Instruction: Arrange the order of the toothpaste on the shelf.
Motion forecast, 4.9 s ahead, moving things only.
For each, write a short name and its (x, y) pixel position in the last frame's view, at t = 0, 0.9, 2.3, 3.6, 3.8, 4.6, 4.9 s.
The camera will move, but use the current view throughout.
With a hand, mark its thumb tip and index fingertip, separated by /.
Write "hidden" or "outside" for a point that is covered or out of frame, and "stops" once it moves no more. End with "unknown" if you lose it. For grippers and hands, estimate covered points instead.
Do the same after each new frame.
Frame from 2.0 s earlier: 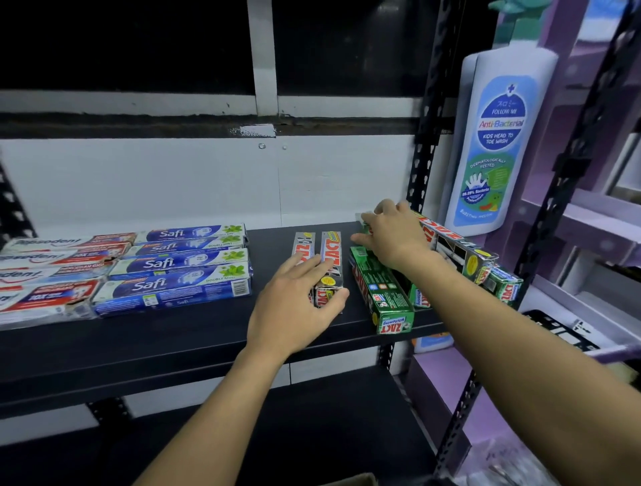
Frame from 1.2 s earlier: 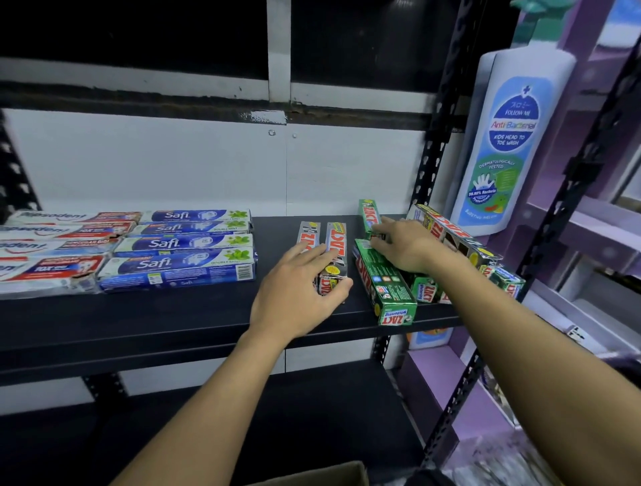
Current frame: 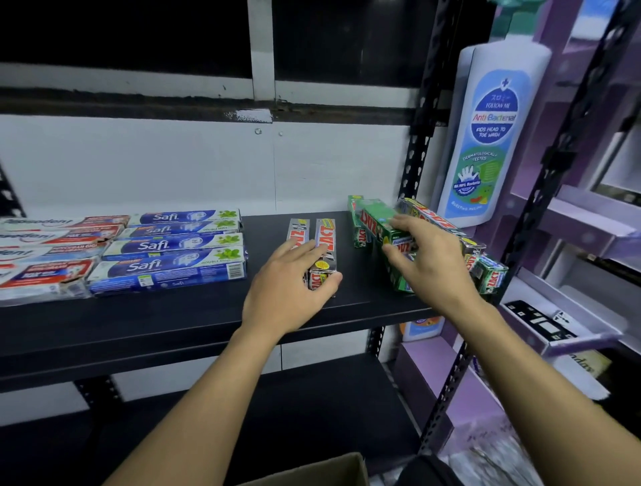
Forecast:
black and silver Zact Smokers toothpaste box: (297, 235) (288, 256) (276, 266) (286, 228) (286, 229) (293, 224) (290, 218)
black and silver Zact Smokers toothpaste box: (324, 251) (326, 252) (341, 263) stops
left hand: (337, 270)/(324, 241) (292, 261)/(295, 247) (220, 271)/(202, 239) stops
right hand: (387, 248)/(393, 222) (313, 284)/(320, 260) (256, 263)/(289, 252) (298, 211)/(283, 205) (307, 222)/(277, 220) (262, 223)/(284, 219) (256, 219)/(279, 216)

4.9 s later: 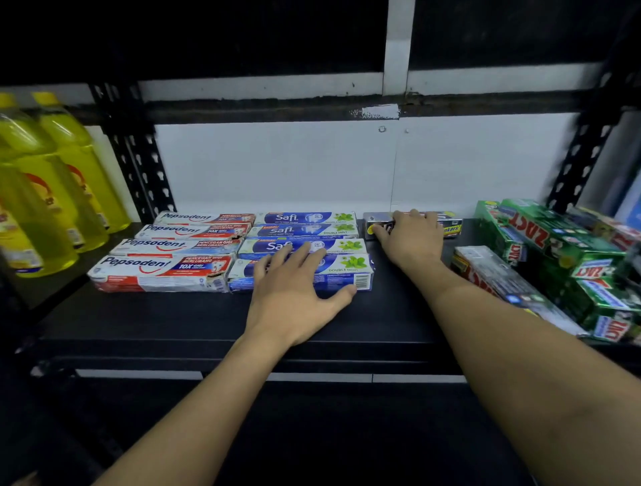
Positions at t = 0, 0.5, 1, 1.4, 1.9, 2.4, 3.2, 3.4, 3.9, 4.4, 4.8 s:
black and silver Zact Smokers toothpaste box: (513, 293) (513, 293) (513, 293) (513, 293) (513, 293) (513, 293) (513, 293) (507, 290) (499, 301) (500, 306) (484, 317)
right hand: (376, 224)/(399, 222) (389, 230)/(402, 209) (378, 228)/(390, 207) (379, 229)/(387, 208) (386, 230)/(391, 209) (389, 233)/(393, 210) (390, 246)/(391, 226) (461, 262)/(463, 241) (515, 313)/(525, 309) (531, 332)/(536, 317) (532, 342)/(511, 352)

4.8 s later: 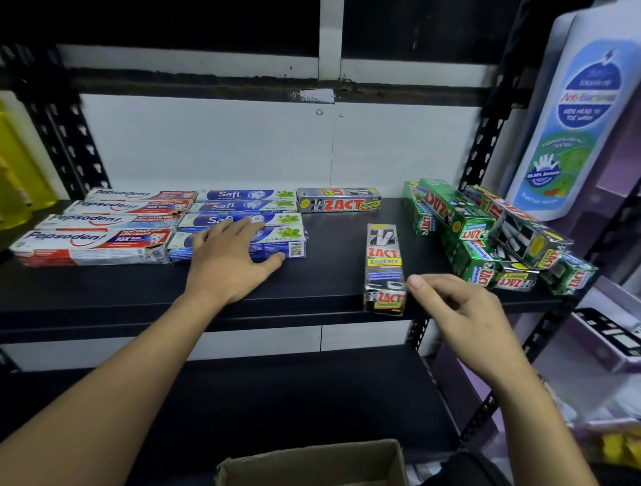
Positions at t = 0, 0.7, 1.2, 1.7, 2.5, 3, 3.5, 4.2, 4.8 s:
black and silver Zact Smokers toothpaste box: (384, 268) (365, 240) (355, 220) (343, 212) stops
green Zact toothpaste box: (454, 208) (454, 208) (454, 208) (454, 208) (454, 208) (454, 208) (454, 208) (457, 209) (433, 255)
right hand: (415, 283)/(404, 293) (368, 254)/(364, 234) (337, 220)/(346, 212) (345, 218)/(349, 196) (351, 214)/(352, 199) (354, 217)/(372, 199) (358, 220)/(377, 196) (458, 238)/(458, 209) (417, 279)/(433, 255)

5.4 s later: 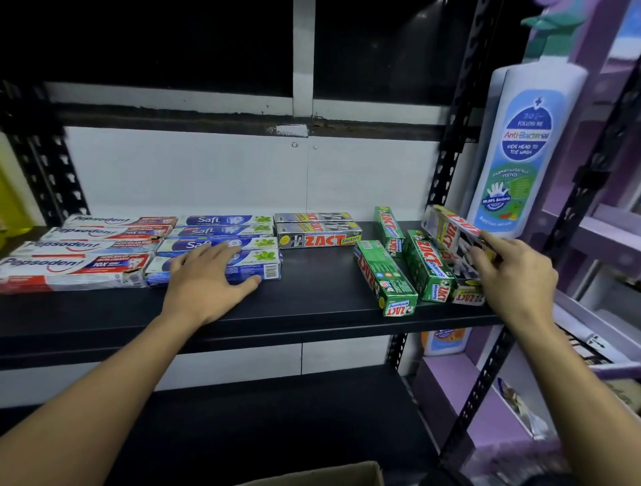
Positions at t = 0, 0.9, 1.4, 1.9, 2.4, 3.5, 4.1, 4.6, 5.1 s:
black and silver Zact Smokers toothpaste box: (461, 238) (343, 270) (342, 285) (342, 285) (342, 285) (336, 259) (322, 247) stops
green Zact toothpaste box: (385, 277) (385, 277) (382, 281) (411, 249) (441, 248) (435, 246) stops
right hand: (475, 246)/(482, 233) (378, 249)/(383, 289) (390, 322)/(389, 282) (420, 283)/(426, 252) (436, 273)/(447, 242) (354, 263)/(354, 254) (336, 251)/(334, 239) stops

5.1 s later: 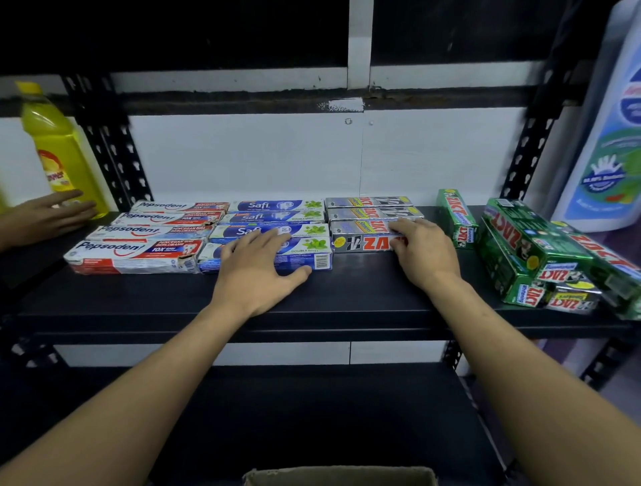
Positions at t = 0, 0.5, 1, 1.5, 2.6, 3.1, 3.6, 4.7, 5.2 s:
black and silver Zact Smokers toothpaste box: (568, 297) (568, 297) (577, 301) (583, 304) outside outside outside (405, 285) (393, 272)
green Zact toothpaste box: (533, 238) (533, 238) (533, 238) (533, 238) (546, 231) (573, 245) (582, 267) stops
green Zact toothpaste box: (508, 269) (508, 269) (508, 269) (508, 269) (508, 269) (508, 269) (515, 246) (511, 259) (511, 259)
left hand: (309, 264)/(288, 231) (308, 264)/(288, 232) (308, 264)/(288, 232) (310, 265)/(289, 230) (565, 276)/(559, 224) (594, 289)/(611, 237) (575, 303)/(585, 254) (352, 291)/(354, 267) (314, 250)/(303, 221)
right hand: (394, 237)/(392, 223) (396, 240)/(395, 218) (518, 236)/(518, 210) (567, 315)/(575, 282) (627, 313)/outside outside outside (442, 303)/(445, 270) (430, 278)/(418, 261)

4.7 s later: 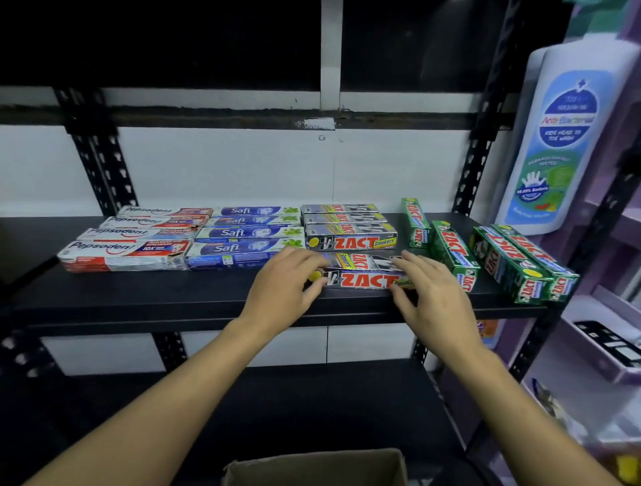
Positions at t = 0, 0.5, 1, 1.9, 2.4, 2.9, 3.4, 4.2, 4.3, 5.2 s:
black and silver Zact Smokers toothpaste box: (363, 271) (358, 264) (354, 252) (357, 247) (359, 246) (359, 247) (363, 242) stops
green Zact toothpaste box: (453, 253) (453, 253) (453, 253) (453, 253) (453, 253) (453, 253) (452, 240) (466, 252) (466, 252) (475, 258)
left hand: (323, 281)/(325, 261) (290, 247)/(281, 223) (287, 250)/(282, 232) (332, 243)/(318, 220) (325, 250)/(315, 241) (325, 250)/(317, 237) (358, 251)/(353, 236) (395, 251)/(384, 231) stops
right hand: (397, 289)/(398, 263) (389, 270)/(379, 257) (377, 258)/(369, 245) (373, 257)/(400, 221) (375, 254)/(411, 217) (374, 254)/(411, 216) (421, 245)/(419, 227) (484, 266)/(481, 272) (476, 266)/(481, 270) (437, 225)/(406, 212)

